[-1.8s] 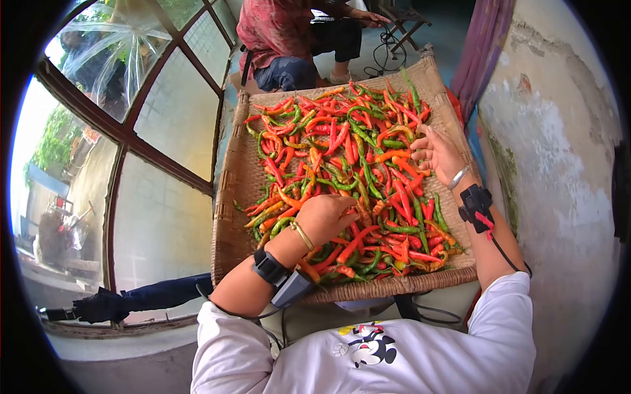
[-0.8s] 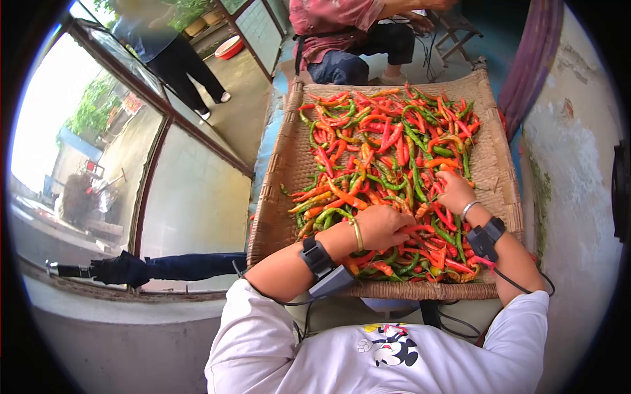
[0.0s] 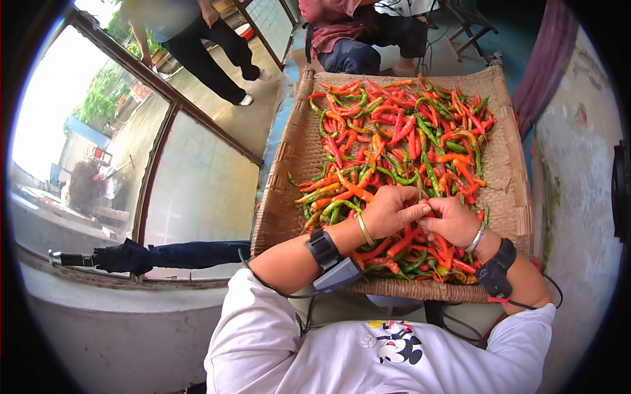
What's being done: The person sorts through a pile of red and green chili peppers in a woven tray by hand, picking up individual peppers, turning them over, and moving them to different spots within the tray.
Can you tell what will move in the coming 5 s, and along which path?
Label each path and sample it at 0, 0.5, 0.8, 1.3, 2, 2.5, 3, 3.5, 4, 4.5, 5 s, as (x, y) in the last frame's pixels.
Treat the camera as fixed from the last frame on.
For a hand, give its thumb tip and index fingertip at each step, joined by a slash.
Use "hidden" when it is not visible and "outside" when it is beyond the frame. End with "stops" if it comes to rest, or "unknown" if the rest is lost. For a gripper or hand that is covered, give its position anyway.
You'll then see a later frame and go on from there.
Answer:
smooth red chili pepper: (426, 211) (415, 215) (450, 193) (487, 148) stops
curved orange chili pepper: hidden hidden hidden hidden (425, 206) (430, 177) (436, 173) (452, 158) stops
left hand: (424, 209)/(422, 202) (419, 188)/(422, 209) (409, 176)/(417, 183) (420, 231)/(423, 223) (424, 216)/(429, 201) (415, 182)/(421, 194) (406, 173)/(418, 191) (414, 259)/(420, 246) (413, 271)/(413, 260) (408, 263)/(412, 255) (426, 222)/(426, 206)
right hand: (421, 221)/(419, 222) (422, 223)/(426, 233) (448, 179)/(440, 188) (452, 196)/(452, 189) (430, 210)/(433, 214) (458, 169)/(451, 175) (460, 167)/(455, 178) (470, 156)/(462, 151) (428, 249)/(426, 235) (423, 227)/(422, 223) (457, 184)/(445, 185)

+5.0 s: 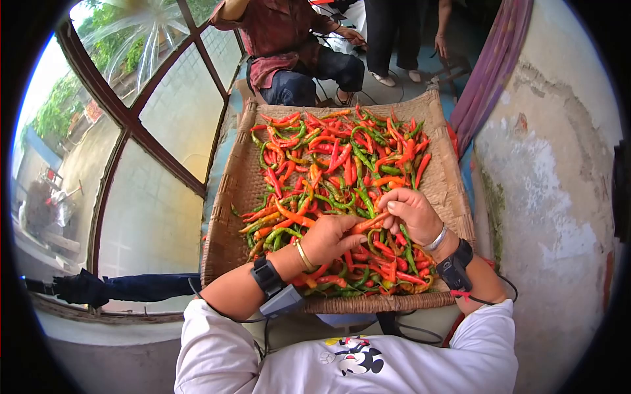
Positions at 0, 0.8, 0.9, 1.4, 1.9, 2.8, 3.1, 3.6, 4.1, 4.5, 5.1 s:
long orange-red chili pepper: (371, 223) (338, 201) (339, 202) (343, 204) (344, 215) (416, 151) hidden hidden hidden hidden hidden
straight orange chili pepper: hidden hidden hidden hidden hidden hidden hidden (368, 208) (360, 201) (376, 177) (379, 168)
left hand: (363, 241)/(362, 226) (339, 197)/(347, 189) (341, 200)/(349, 192) (343, 204)/(352, 199) (341, 199)/(346, 207) (362, 231)/(364, 232) (368, 229)/(370, 226) (370, 213)/(371, 194) (342, 186)/(354, 193) (352, 201)/(357, 197) (371, 251)/(373, 243)
right hand: (390, 203)/(379, 206) (362, 225)/(365, 237) (365, 218)/(363, 228) (361, 236)/(366, 246) (373, 236)/(367, 249) (417, 176)/(415, 175) (402, 198)/(408, 190) (382, 212)/(385, 205) (380, 203)/(370, 201) (399, 166)/(392, 168) (380, 227)/(377, 209)

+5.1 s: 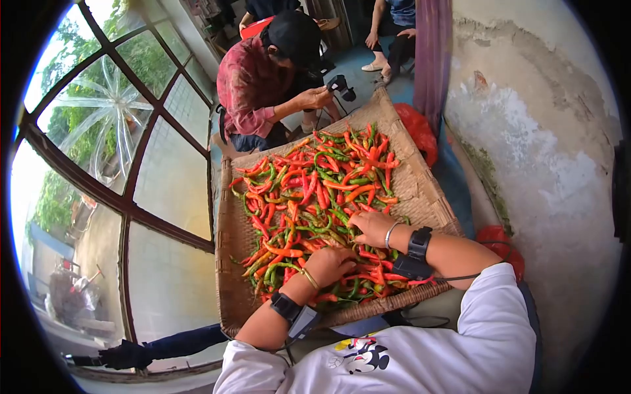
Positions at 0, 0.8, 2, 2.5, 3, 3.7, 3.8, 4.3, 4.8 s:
plump orange-red chili pepper: hidden hidden hidden hidden hidden (344, 246) (343, 244) (338, 241) (323, 233)
left hand: (352, 263)/(353, 256) (351, 267)/(351, 257) (350, 269)/(352, 260) (348, 267)/(349, 260) (344, 260)/(344, 253) (353, 258)/(351, 250) (349, 253)/(347, 249) (337, 244)/(350, 249) (318, 228)/(328, 228)
right hand: (359, 238)/(352, 223) (363, 240)/(362, 237) (362, 246)/(359, 243) (355, 248)/(356, 244) (339, 244)/(341, 237) (339, 231)/(338, 233) (341, 225)/(342, 229) (354, 207)/(355, 213) (349, 212)/(345, 229)

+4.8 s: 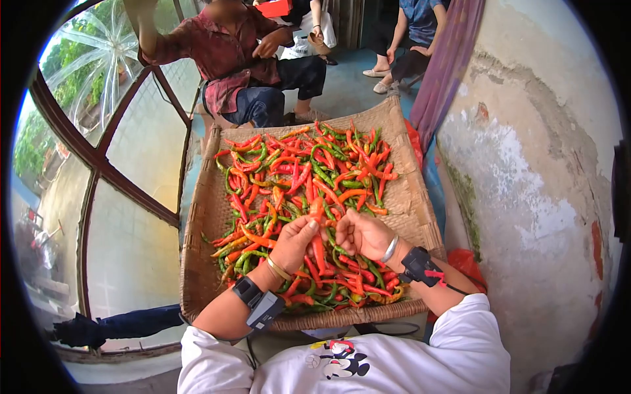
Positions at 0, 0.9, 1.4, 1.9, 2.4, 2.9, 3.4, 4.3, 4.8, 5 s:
glossy red chili pepper: hidden hidden hidden (347, 248) (333, 240) (314, 226) (314, 228) hidden hidden hidden
left hand: (313, 222)/(323, 223) (333, 252)/(333, 247) (331, 270)/(334, 261) (340, 257)/(337, 247) (337, 247)/(337, 241) (314, 221)/(316, 223) (294, 212)/(308, 219) (333, 260)/(334, 250) (314, 259)/(311, 251) (313, 261)/(311, 255)
right hand: (350, 211)/(342, 228) (355, 214)/(356, 209) (357, 249)/(362, 243) (341, 232)/(346, 231) (337, 230)/(335, 230) (330, 239)/(328, 231) (334, 239)/(326, 227) (381, 184)/(374, 184) (338, 256)/(334, 245) (334, 269)/(329, 257)

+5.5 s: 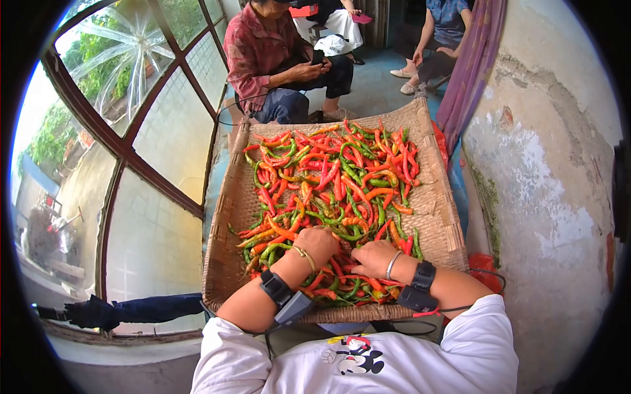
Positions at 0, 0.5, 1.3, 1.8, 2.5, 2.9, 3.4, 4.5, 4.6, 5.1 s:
slender red chili pepper: hidden (349, 258) (358, 235) (366, 231) hidden hidden hidden hidden hidden hidden
long red chili pepper: hidden hidden hidden hidden hidden hidden hidden (369, 223) (349, 210) (331, 215)
left hand: (328, 247)/(326, 245) (336, 255)/(325, 247) (356, 241)/(360, 239) (368, 254)/(372, 253) (344, 252)/(348, 243) (340, 256)/(338, 254) (339, 257)/(330, 254) (359, 245)/(356, 246) (353, 231)/(354, 233) (350, 228)/(355, 222)
right hand: (354, 272)/(362, 261) (361, 258)/(365, 254) (370, 225)/(362, 226) (379, 208)/(372, 214) (353, 271)/(352, 268) (349, 264)/(348, 258) (352, 268)/(355, 259) (384, 205)/(382, 206) (382, 206)/(377, 207) (357, 230)/(350, 243)

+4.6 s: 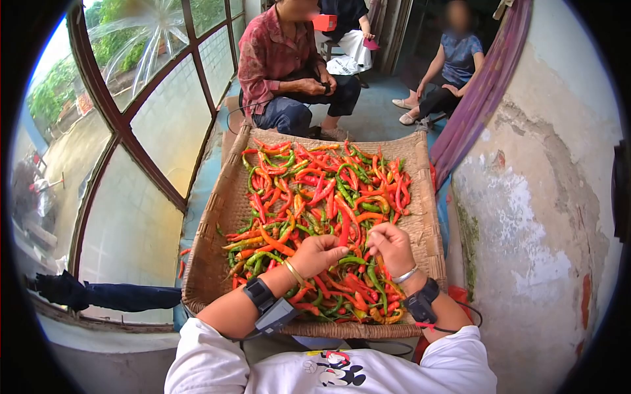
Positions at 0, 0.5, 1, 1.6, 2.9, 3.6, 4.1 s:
long red chili pepper: (344, 230) (327, 231) (338, 250) (347, 258) hidden hidden hidden
right hand: (378, 230)/(373, 230) (350, 250)/(341, 261) (337, 277)/(342, 272) (336, 297)/(336, 289) (393, 326)/(378, 287) (423, 130)/(439, 113) (361, 313)/(342, 293)

